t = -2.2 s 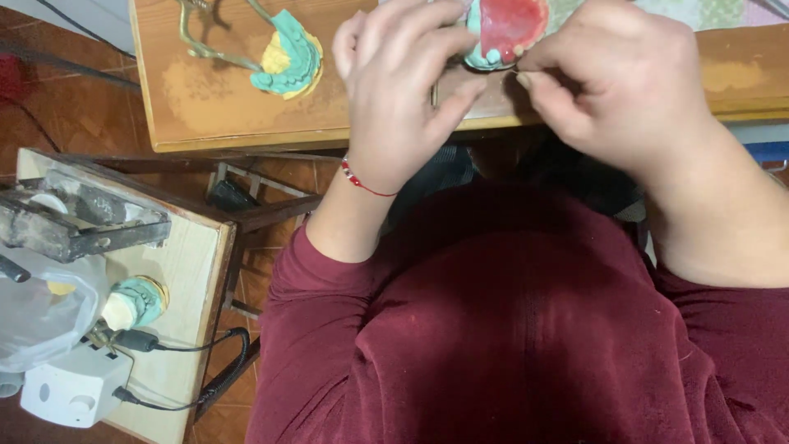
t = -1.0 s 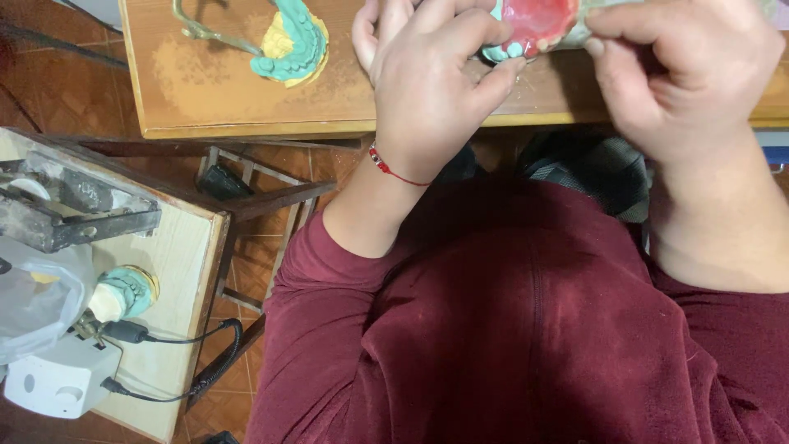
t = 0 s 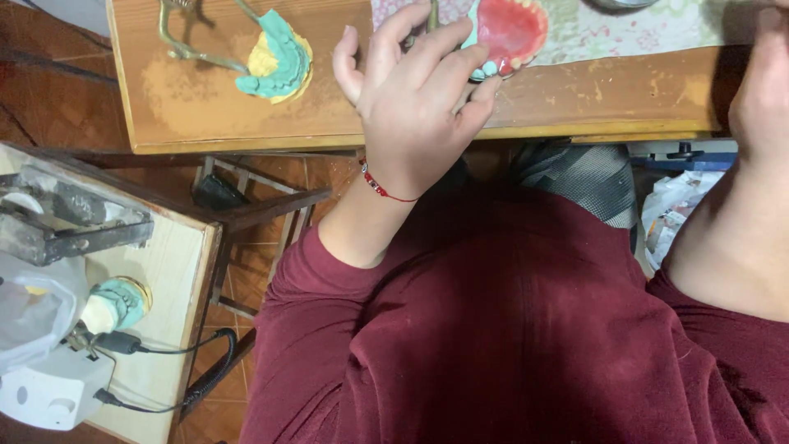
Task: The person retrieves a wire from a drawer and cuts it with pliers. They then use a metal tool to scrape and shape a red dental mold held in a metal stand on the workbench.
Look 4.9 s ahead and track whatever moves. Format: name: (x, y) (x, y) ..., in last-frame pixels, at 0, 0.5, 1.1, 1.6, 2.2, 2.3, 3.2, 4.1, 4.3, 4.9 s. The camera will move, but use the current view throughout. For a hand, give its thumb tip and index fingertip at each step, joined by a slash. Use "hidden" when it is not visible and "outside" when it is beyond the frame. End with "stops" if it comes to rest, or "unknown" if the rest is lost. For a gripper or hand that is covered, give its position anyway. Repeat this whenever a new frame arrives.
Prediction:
slim steel wax carver: hidden (663, 85) (563, 135) (555, 139) (575, 133) (594, 120) (584, 120) (611, 106) (677, 82) outside
left hand: (494, 74)/(479, 49) (498, 77)/(479, 60) (498, 84)/(482, 68) (499, 86)/(483, 68) (496, 83)/(480, 68) (496, 83)/(479, 65) (493, 83)/(485, 50) (488, 98)/(484, 29) (487, 95)/(482, 41) (488, 78)/(484, 36)
right hand: (764, 53)/(756, 31) (626, 79)/(640, 52) (545, 113)/(542, 114) (537, 111)/(532, 121) (552, 110)/(549, 112) (581, 103)/(574, 102) (569, 100)/(565, 101) (597, 95)/(590, 84) (681, 81)/(652, 62) (755, 3)/outside

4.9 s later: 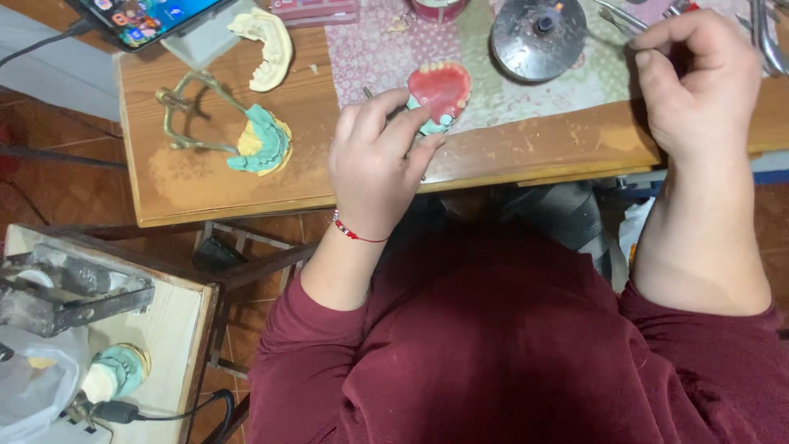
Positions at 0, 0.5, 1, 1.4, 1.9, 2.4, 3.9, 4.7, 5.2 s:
red wax denture mold on brass stand: (439, 96) (424, 96) (445, 55) (453, 49) (447, 59) (446, 60) (444, 66) stops
steel wax knife with flat blade: hidden (755, 9) outside outside (572, 92) (570, 107) (557, 116) stops
left hand: (436, 137)/(425, 107) (428, 141)/(398, 40) (462, 114)/(418, 14) (462, 112)/(430, 4) (458, 118)/(426, 15) (458, 119)/(425, 17) (456, 122)/(422, 26) stops
right hand: (652, 57)/(649, 51) outside outside outside (586, 92)/(575, 81) (574, 101)/(572, 83) (550, 113)/(547, 102) (560, 110)/(557, 98) (557, 117)/(556, 106)

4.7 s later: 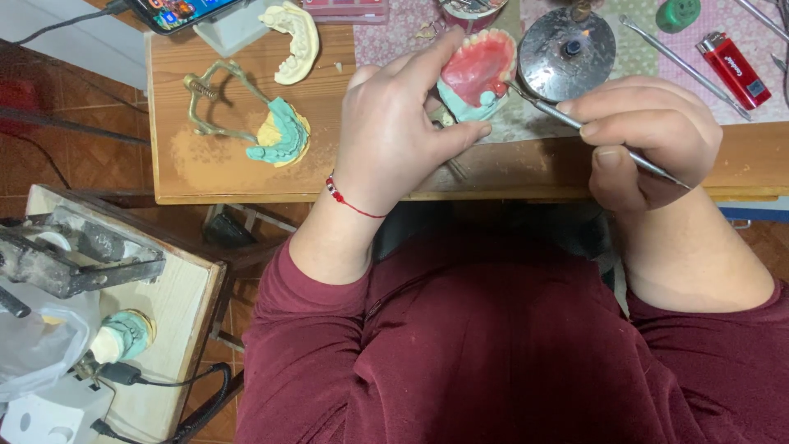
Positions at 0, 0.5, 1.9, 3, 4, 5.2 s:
red wax denture mold on brass stand: (477, 75) (479, 76) (480, 76) (464, 92) (478, 99) (443, 85)
steel wax knife with flat blade: (597, 136) (598, 142) (599, 146) outside (682, 87) (635, 85)
left hand: (482, 133)/(459, 33) (484, 134)/(462, 32) (485, 137)/(461, 34) (465, 140)/(453, 51) (476, 145)/(452, 62) (361, 59)/(357, 50)
right hand: (595, 136)/(594, 123) (591, 143)/(591, 131) (591, 146)/(596, 136) outside (701, 105)/(698, 100) (675, 141)/(667, 149)

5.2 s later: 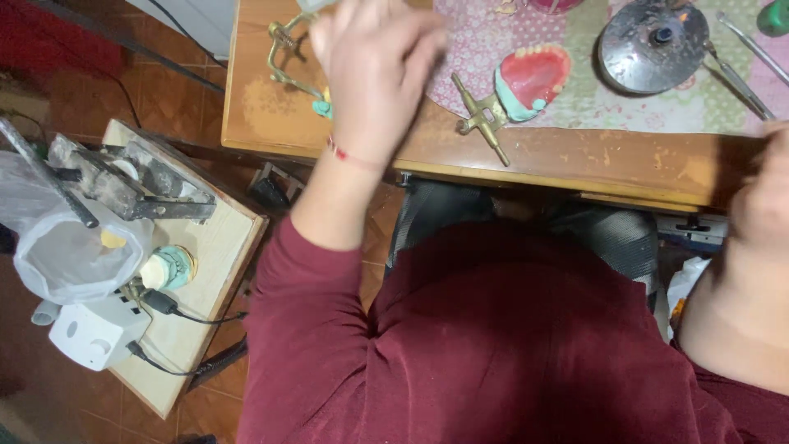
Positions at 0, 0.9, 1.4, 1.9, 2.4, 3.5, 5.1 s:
small ivory artificial tooth: hidden (425, 123) (415, 115) (400, 124) (445, 142) (442, 148) (439, 132)
left hand: (441, 42)/(438, 34) (432, 123)/(428, 121) (423, 112)/(419, 107) (399, 122)/(397, 115) (446, 142)/(442, 132) (448, 148)/(441, 133) (444, 129)/(439, 124)
right hand: (737, 173)/(726, 181) (537, 235)/(522, 227) (538, 331)/(528, 281) (543, 143)/(544, 143) (533, 114)/(521, 112) (529, 116)/(525, 119) unknown

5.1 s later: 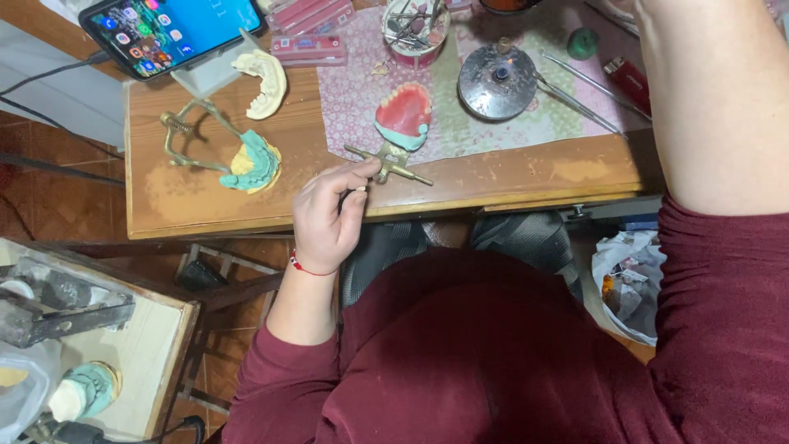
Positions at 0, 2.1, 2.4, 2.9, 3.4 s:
small ivory artificial tooth: (361, 189) (314, 215) (358, 336) (317, 434) outside
left hand: (365, 185)/(359, 181) (313, 220)/(315, 210) (360, 338)/(351, 334) (324, 437)/outside outside

